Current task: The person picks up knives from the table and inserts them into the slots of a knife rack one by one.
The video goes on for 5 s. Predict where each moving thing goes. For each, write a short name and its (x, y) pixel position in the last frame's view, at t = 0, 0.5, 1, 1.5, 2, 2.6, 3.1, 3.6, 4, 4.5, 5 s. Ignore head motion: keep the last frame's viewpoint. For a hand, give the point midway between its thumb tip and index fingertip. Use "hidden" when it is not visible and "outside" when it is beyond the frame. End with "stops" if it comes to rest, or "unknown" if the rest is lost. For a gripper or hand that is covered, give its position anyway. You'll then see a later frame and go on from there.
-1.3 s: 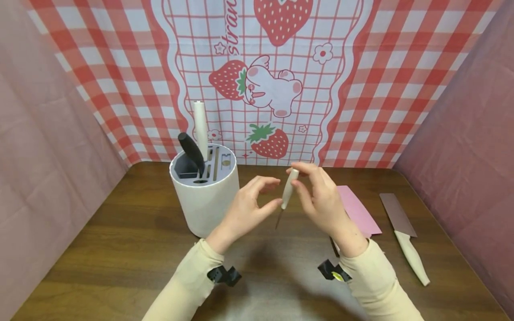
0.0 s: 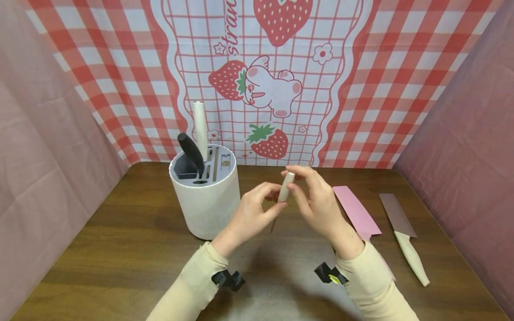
small cream-handled knife: (282, 198) (282, 198) (281, 198) (275, 196) (264, 183) (251, 172) (240, 164) (231, 155) (222, 148) (213, 137) (206, 126)
left hand: (290, 197) (291, 197) (289, 197) (284, 194) (272, 183) (259, 171) (249, 163) (239, 154) (231, 147) (222, 136) (215, 125)
right hand: (292, 175) (292, 177) (292, 178) (295, 180) (299, 180) (304, 183) (306, 187) (312, 193) (313, 196) unknown

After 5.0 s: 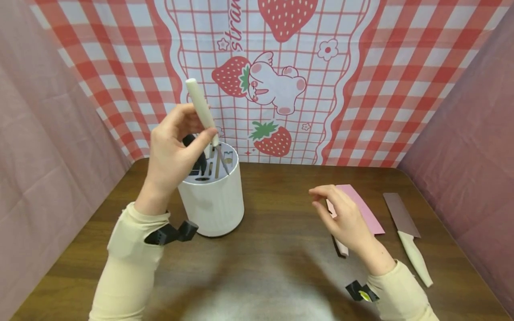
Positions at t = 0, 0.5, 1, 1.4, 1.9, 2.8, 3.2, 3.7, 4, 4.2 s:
small cream-handled knife: (208, 123) (201, 111) (199, 108) (201, 108) (202, 111) (204, 124) (206, 129) (207, 134) (210, 141) (211, 144)
left hand: (218, 122) (209, 109) (207, 104) (207, 104) (210, 107) (210, 115) (208, 118) (200, 108) (207, 118) (208, 118)
right hand: (316, 197) (318, 203) (325, 209) (325, 211) (330, 214) (331, 217) stops

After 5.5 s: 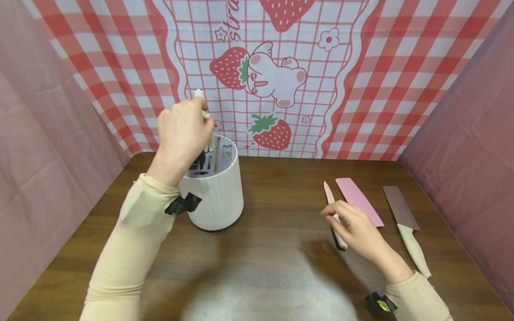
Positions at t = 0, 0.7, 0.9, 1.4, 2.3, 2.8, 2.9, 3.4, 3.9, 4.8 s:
left hand: (213, 113) (215, 117) (219, 117) (231, 120) (245, 131) (251, 138) (253, 140) (261, 149) (265, 158) (271, 168)
right hand: (328, 216) (327, 216) (328, 216) (332, 216) (344, 223) (347, 229) (347, 230) (347, 232) (344, 236) (342, 239)

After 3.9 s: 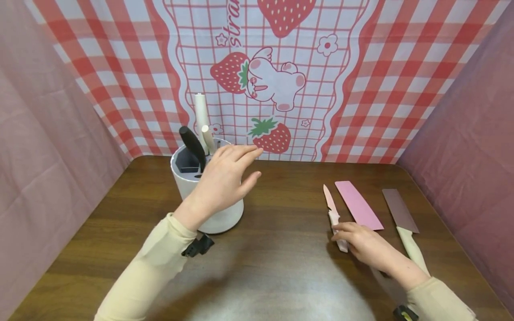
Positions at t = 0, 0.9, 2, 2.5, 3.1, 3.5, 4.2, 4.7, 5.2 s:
small pale pink knife: (334, 218) (335, 217) (333, 215) (332, 211) (331, 207) (333, 204) (339, 201) (337, 198) (334, 197)
left hand: (265, 161) (271, 171) unknown
right hand: (344, 239) (342, 242) (334, 240) (333, 233) (336, 225) (341, 219) (350, 204) (352, 196) (348, 188)

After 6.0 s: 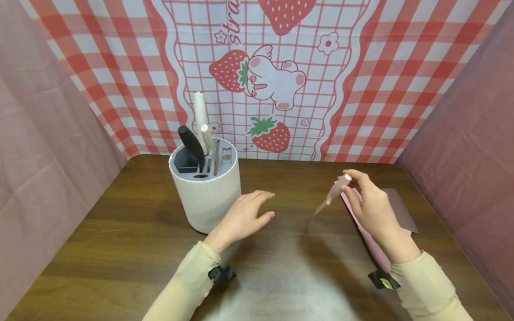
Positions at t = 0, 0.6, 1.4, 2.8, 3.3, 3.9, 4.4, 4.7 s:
small pale pink knife: (332, 195) (324, 202) (319, 202) (299, 205) (296, 206) (292, 204) stops
left hand: (279, 203) (278, 201) (283, 202) (292, 201) (296, 203) (298, 205) stops
right hand: (347, 179) (338, 177) (333, 176) (312, 178) (309, 179) (305, 180) stops

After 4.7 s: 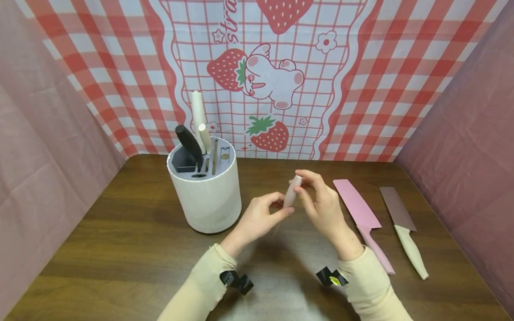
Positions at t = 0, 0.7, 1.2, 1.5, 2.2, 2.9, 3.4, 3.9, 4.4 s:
small pale pink knife: (288, 202) (286, 202) (286, 204) (286, 203) (280, 200) (259, 187) (231, 171) (211, 160) (192, 149)
left hand: (297, 205) (294, 205) (294, 206) (294, 206) (288, 202) (270, 190) (243, 172) (224, 162) (207, 148)
right hand: (301, 180) (299, 181) (300, 182) (302, 183) (312, 187) (314, 185) (312, 186) stops

